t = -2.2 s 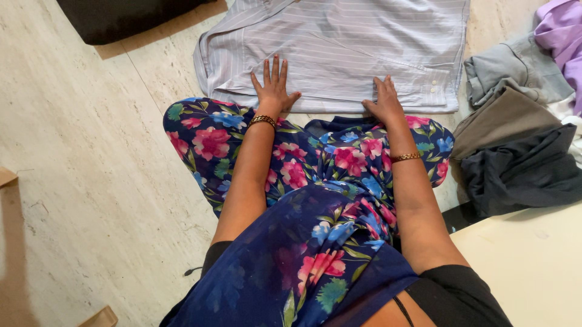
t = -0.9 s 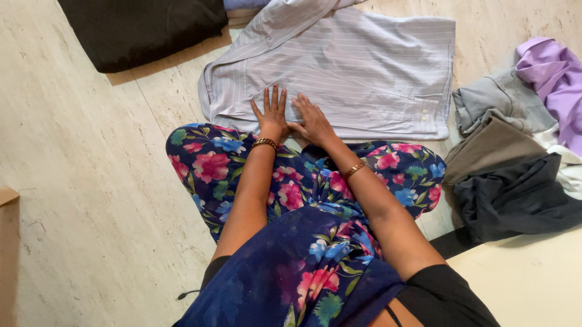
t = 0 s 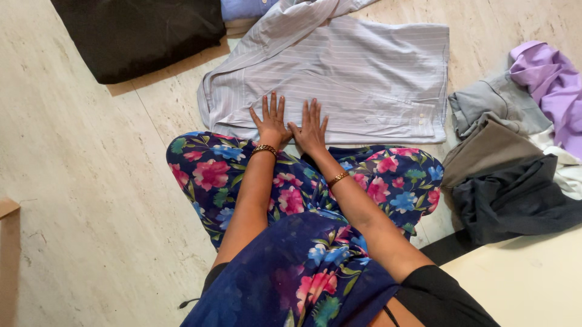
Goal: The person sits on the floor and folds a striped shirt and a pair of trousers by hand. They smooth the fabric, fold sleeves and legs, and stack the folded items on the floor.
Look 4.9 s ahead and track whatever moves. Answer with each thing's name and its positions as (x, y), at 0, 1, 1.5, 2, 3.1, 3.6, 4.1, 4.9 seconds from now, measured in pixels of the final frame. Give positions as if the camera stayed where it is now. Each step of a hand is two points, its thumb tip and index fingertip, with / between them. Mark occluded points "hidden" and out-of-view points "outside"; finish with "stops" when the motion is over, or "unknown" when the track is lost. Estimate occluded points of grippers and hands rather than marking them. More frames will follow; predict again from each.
light blue striped shirt: (329, 82) (329, 82) (329, 82) (330, 83) (331, 82) (331, 83) (331, 82) (343, 75)
left hand: (296, 125)/(283, 92) (303, 130)/(281, 94) (276, 138)/(264, 107) (247, 116)/(235, 115) (248, 118)/(232, 110) (248, 119)/(231, 112) (247, 115)/(232, 110) (343, 34)/(345, 23)
right hand: (290, 123)/(309, 100) (377, 104)/(406, 98) (339, 135)/(356, 111) (340, 136)/(356, 111) (340, 136)/(356, 111) (340, 136)/(356, 111) (340, 136)/(355, 111) (345, 135)/(350, 111)

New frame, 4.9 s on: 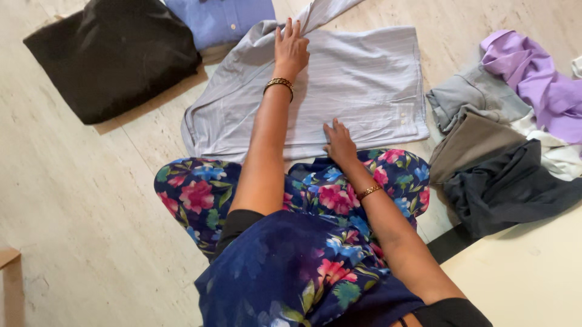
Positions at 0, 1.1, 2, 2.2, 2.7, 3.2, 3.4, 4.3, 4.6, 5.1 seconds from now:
light blue striped shirt: (311, 93) (313, 97) (315, 103) (319, 110) (314, 116) (310, 108) (310, 115) (315, 118) (317, 124) (320, 114)
left hand: (305, 54)/(305, 43) (304, 68)/(292, 52) (271, 72)/(270, 67) (244, 169)/(253, 163) (229, 186)/(235, 185) (220, 180)/(228, 177) (223, 183)/(229, 182) (226, 181)/(232, 179) (306, 199)/(303, 184) (223, 116)/(223, 110)
right hand: (325, 149)/(325, 125) (324, 151)/(324, 126) (324, 152)/(324, 127) (327, 141)/(335, 121) (358, 87)/(362, 78) (387, 106)/(391, 100) (388, 114)/(396, 108) (406, 107)/(407, 106) (355, 132)/(348, 129) (319, 170)/(320, 167)

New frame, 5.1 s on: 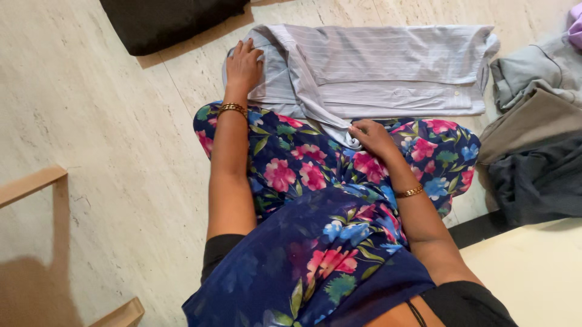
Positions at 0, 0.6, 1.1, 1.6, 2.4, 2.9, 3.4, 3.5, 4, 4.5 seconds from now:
left hand: (258, 62)/(258, 55) (240, 44)/(230, 37) (259, 43)/(255, 33) (259, 54)/(256, 44) (291, 89)/(295, 84) (289, 88)/(291, 85) (290, 84)/(289, 82) (292, 82)/(289, 81) (286, 64)/(278, 50) (265, 52)/(266, 50)
right hand: (349, 130)/(350, 128) (381, 121)/(377, 112) (396, 113)/(396, 110) (339, 178)/(328, 165) (340, 173)/(329, 159) (364, 143)/(374, 124) (369, 131)/(375, 121) (374, 127)/(375, 118) (460, 84)/(464, 79) (505, 77)/(496, 71)

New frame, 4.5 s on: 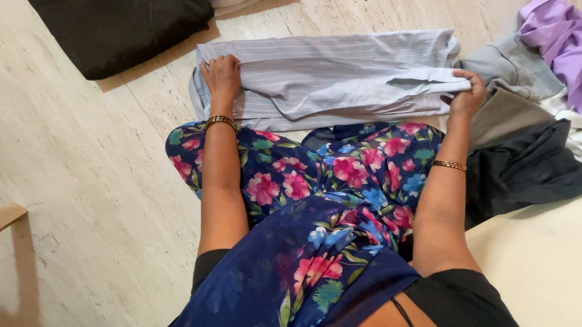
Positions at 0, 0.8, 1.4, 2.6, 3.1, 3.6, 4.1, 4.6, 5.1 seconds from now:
left hand: (236, 66)/(236, 63) (232, 67)/(228, 54) (229, 71)/(230, 72) (270, 82)/(263, 62) (257, 76)/(233, 56) (353, 147)/(358, 134) outside (335, 137)/(339, 105) (282, 112)/(277, 93)
right hand: (465, 77)/(457, 72) (454, 53)/(462, 36) (309, 130)/(306, 112) (299, 137)/(289, 119) (302, 139)/(292, 122) (309, 152)/(307, 147) (301, 158)/(297, 152) (308, 154)/(304, 150) (307, 152)/(306, 148)

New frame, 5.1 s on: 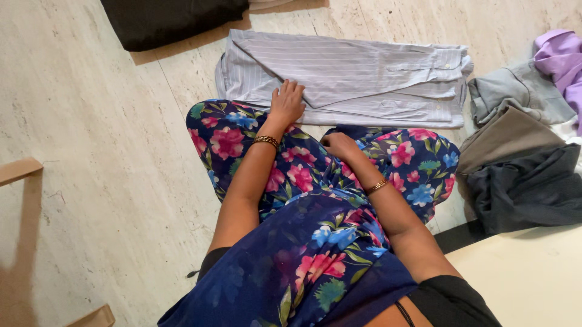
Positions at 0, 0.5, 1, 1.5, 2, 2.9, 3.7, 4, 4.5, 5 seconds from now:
light blue striped shirt: (344, 80) (344, 80) (344, 80) (344, 80) (344, 80) (352, 79) (325, 79) stops
left hand: (304, 105)/(303, 86) (306, 96)/(304, 73) (311, 102)/(305, 72) (316, 105)/(308, 73) (318, 106)/(311, 73) (308, 99)/(303, 67) (307, 105)/(302, 71) (305, 105)/(302, 75) (304, 109)/(300, 86) (304, 112)/(300, 95)
right hand: (323, 148)/(322, 145) (322, 145)/(323, 143) (322, 119)/(326, 115) (321, 102)/(334, 78) (448, 81)/(470, 75) (452, 84)/(458, 89) (361, 106)/(374, 83) (365, 98)/(374, 84) (373, 95)/(386, 80) (428, 82)/(431, 88)

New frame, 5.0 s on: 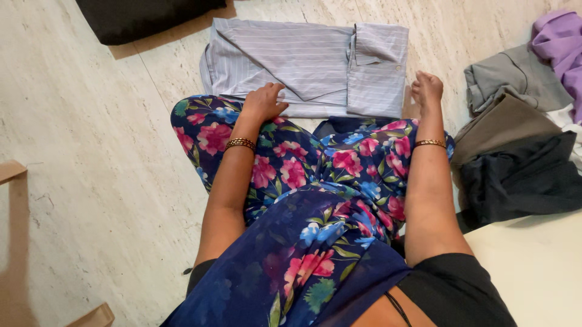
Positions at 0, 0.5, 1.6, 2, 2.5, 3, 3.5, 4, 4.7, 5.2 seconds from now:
light blue striped shirt: (306, 69) (306, 68) (340, 69) (340, 69) (353, 71) (324, 70) (326, 73) (333, 77) (332, 80) (329, 81)
left hand: (286, 104)/(281, 86) (283, 105)/(279, 88) (285, 99)/(284, 90) (283, 99)/(280, 87) (289, 106)/(289, 90) (293, 114)/(292, 94) (290, 101)/(285, 86) (291, 90)/(284, 88) (296, 96)/(284, 72) (284, 99)/(279, 81)
right hand: (414, 66)/(417, 72) (396, 77)/(397, 83) (360, 85)/(366, 75) (396, 78)/(415, 73) (409, 72)/(415, 71) (298, 113)/(297, 89) (335, 114)/(327, 112) (318, 130)/(320, 121) (327, 138)/(341, 138) (308, 122)/(311, 121)

